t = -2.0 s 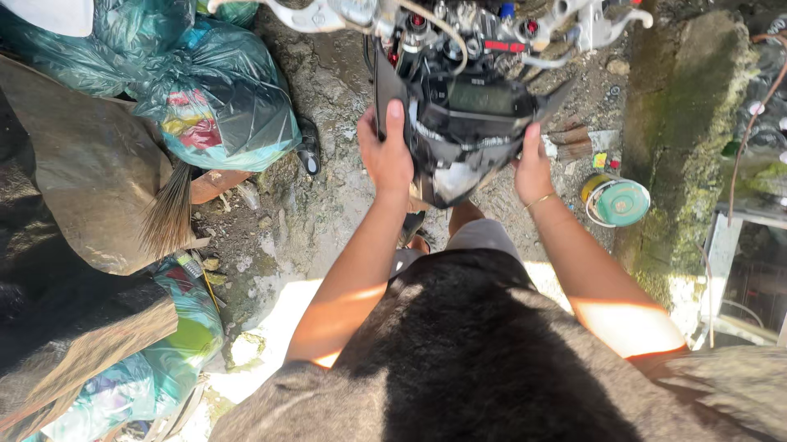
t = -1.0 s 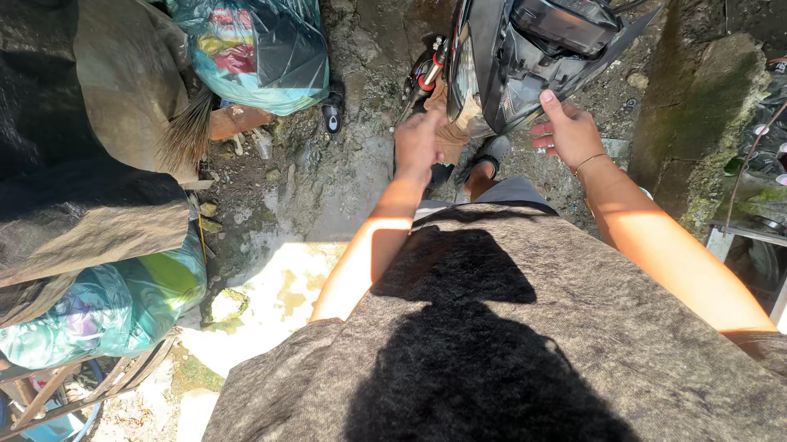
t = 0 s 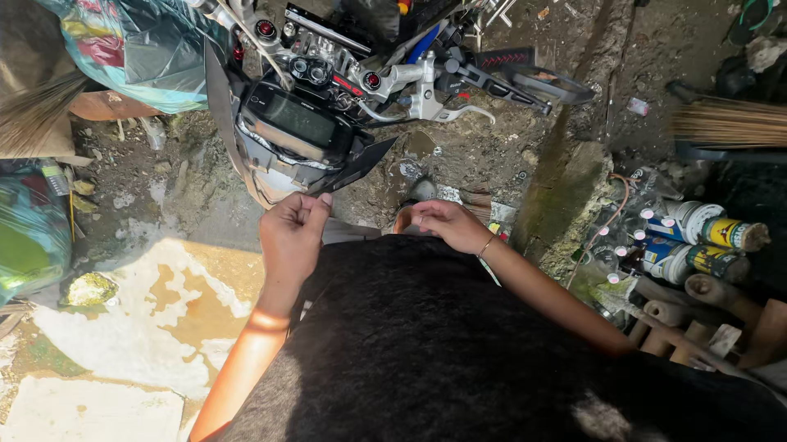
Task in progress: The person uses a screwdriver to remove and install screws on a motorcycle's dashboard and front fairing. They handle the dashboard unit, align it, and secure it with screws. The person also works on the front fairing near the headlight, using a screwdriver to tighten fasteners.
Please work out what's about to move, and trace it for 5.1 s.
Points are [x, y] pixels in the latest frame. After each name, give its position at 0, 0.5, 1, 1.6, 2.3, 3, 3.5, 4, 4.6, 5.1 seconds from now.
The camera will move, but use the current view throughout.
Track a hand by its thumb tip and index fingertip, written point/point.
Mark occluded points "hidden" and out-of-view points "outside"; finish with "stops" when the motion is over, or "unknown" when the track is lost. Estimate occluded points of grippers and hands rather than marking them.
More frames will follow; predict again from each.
left hand: [329, 201]/[325, 213] [347, 176]/[342, 181] [309, 134]/[309, 139] [497, 127]/[491, 131] [503, 98]/[494, 102] [495, 118]/[486, 125] [491, 115]/[483, 121] [360, 82]/[346, 69] [324, 75]/[324, 74] [338, 67]/[321, 65]
right hand: [417, 221]/[411, 213] [475, 164]/[448, 144] [575, 30]/[560, 4] outside outside outside outside outside outside outside

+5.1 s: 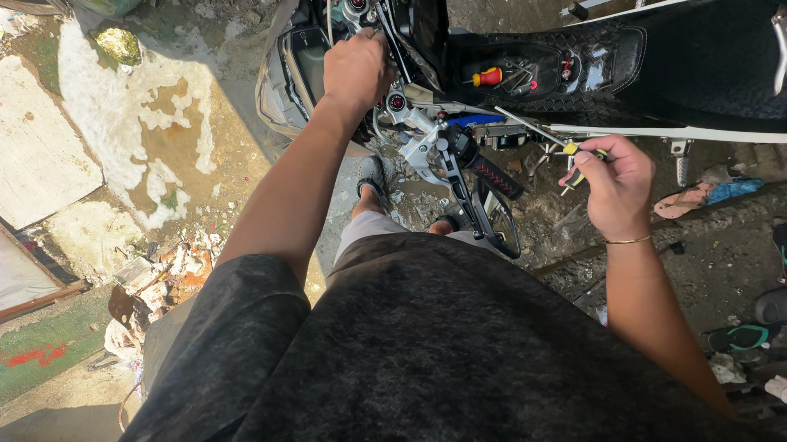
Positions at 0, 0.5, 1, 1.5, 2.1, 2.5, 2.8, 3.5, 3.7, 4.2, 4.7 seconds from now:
black headlight fairing with red 150 decal: [280, 83] [280, 83] [280, 83] [280, 83] [280, 83] [280, 83] [280, 83] [280, 83] [280, 83] [307, 64] [307, 68]
yellow and black T-handle screwdriver: [572, 149] [574, 157] [560, 167] [606, 199] [356, 278] [330, 303] [332, 319] [339, 281] [358, 234] [363, 183] [357, 167]
silver screw with washer: hidden hidden hidden hidden [265, 205] [264, 224] [269, 246] [327, 241] [347, 196] [370, 154] [350, 126]
left hand: [388, 69]/[379, 55] [383, 67]/[379, 63] [389, 67]/[377, 52] [321, 85]/[323, 85] [259, 205]/[264, 199] [254, 220]/[265, 214] [261, 244]/[272, 238] [300, 271]/[318, 224] [317, 153]/[285, 79] [291, 75]/outside [299, 73]/outside
right hand: [580, 155]/[577, 150] [583, 164]/[581, 159] [572, 178]/[569, 171] [610, 221]/[599, 220] [329, 291]/[327, 281] [294, 318]/[299, 310] [298, 337]/[306, 333] [330, 305]/[331, 294] [358, 259]/[359, 249] [371, 206]/[372, 198] [358, 188]/[359, 181]

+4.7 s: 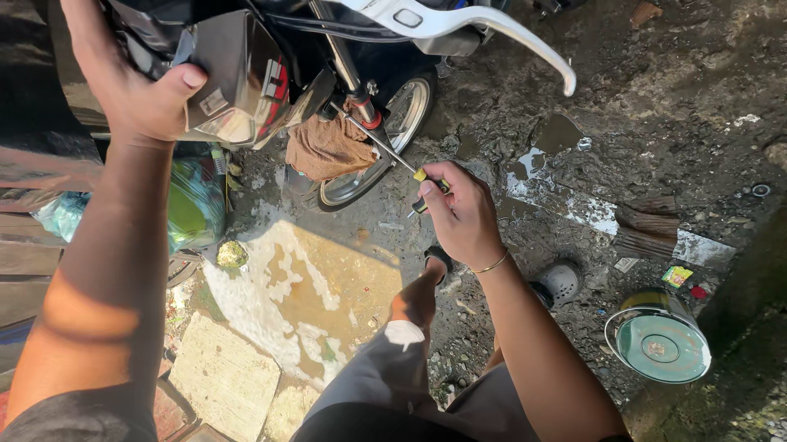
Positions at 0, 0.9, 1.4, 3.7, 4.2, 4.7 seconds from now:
black headlight fairing with red 150 decal: [221, 80] [263, 92] hidden hidden hidden [301, 123]
yellow and black T-handle screwdriver: [421, 176] [479, 94] [394, 80] [466, 157] stops
silver screw with washer: [339, 109] [387, 56] [337, 33] hidden hidden [423, 140]
left hand: [207, 89]/outside [311, 116]/[178, 101] unknown
right hand: [425, 186]/[421, 178] [489, 96]/[471, 97] [408, 83]/[397, 92] [551, 222]/[556, 214] [542, 216]/[547, 211] [432, 144]/[437, 145]

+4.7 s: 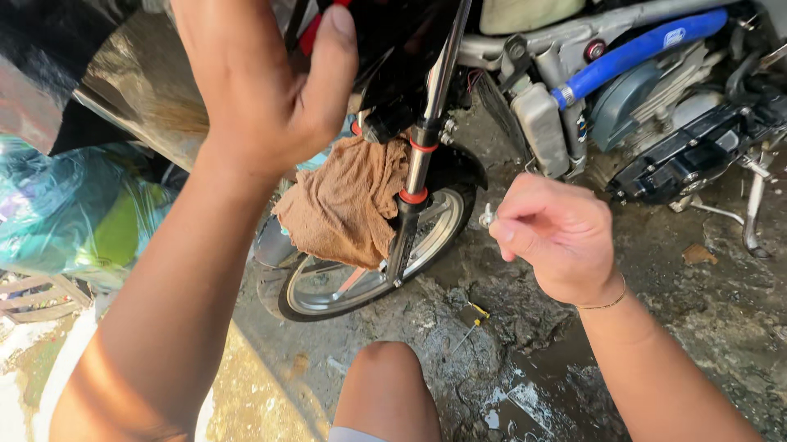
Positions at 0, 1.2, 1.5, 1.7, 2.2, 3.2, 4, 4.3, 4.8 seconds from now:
black headlight fairing with red 150 decal: [338, 43] [381, 82] [391, 91] [329, 3] outside outside outside outside outside
yellow and black T-handle screwdriver: [477, 322] [473, 319] [481, 316] [480, 329] [545, 245] [549, 175] [502, 187] [526, 178] [549, 139]
silver screw with washer: [487, 217] [434, 93] [415, 50] [417, 60] [408, 56] [404, 58] [399, 46] [440, 27] outside
right hand: [501, 227]/[506, 233] [471, 310]/[462, 300] [488, 322]/[485, 318] [485, 321]/[487, 320] [545, 249]/[545, 259] [549, 185]/[533, 157] [502, 188]/[487, 171] [529, 175]/[510, 160] [553, 129]/[541, 119]

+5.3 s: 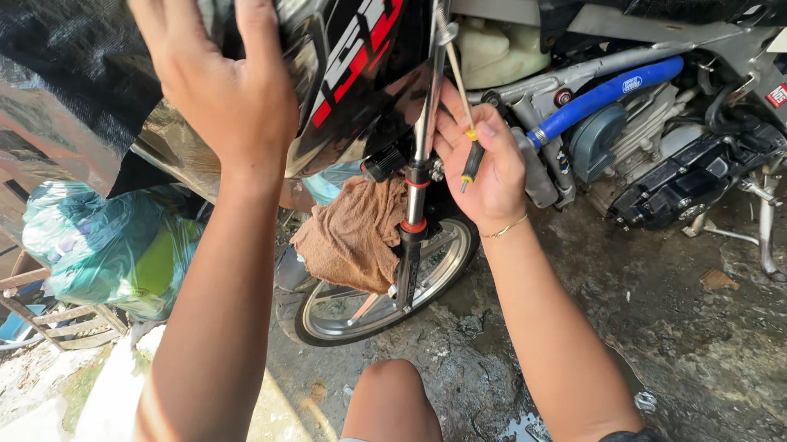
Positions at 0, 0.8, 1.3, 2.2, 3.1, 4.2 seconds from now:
black headlight fairing with red 150 decal: [307, 74] [313, 61] [310, 74] [308, 96] [292, 102] [315, 96]
yellow and black T-handle screwdriver: [472, 134] [473, 143] [472, 143] [468, 138] [600, 76] [502, 56]
silver screw with washer: [445, 27] [436, 43] [433, 50] [409, 57] hidden [449, 52]
left hand: [254, 25]/outside [329, 126]/[193, 60] [338, 134]/[189, 74] [320, 134]/[197, 63] [316, 147]/[203, 74] [324, 157]/[204, 79]
right hand: [485, 127]/[469, 129] [479, 135]/[466, 141] [479, 138]/[469, 142] [475, 128]/[462, 124] [585, 77]/[582, 92] [547, 78]/[582, 66]

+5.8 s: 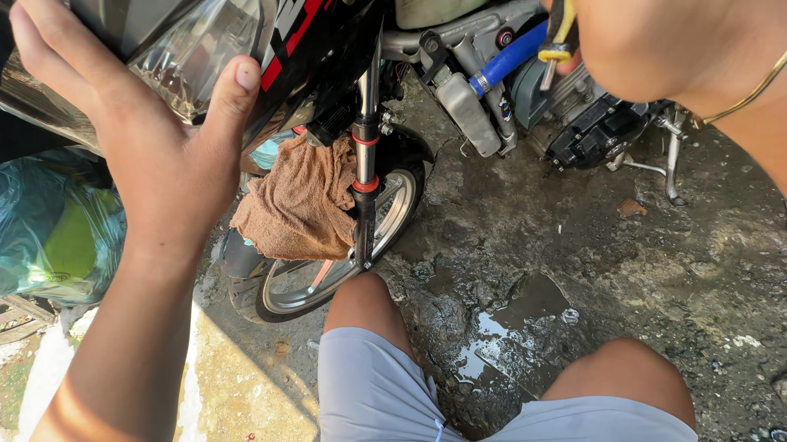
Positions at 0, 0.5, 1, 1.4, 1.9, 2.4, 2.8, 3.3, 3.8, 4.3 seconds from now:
yellow and black T-handle screwdriver: hidden [501, 47] [504, 9] outside [499, 4] [495, 18] [484, 39] [486, 14] [485, 29] [486, 25]
silver screw with washer: hidden hidden outside outside outside outside [342, 7] [343, 1] [341, 13] [339, 5]

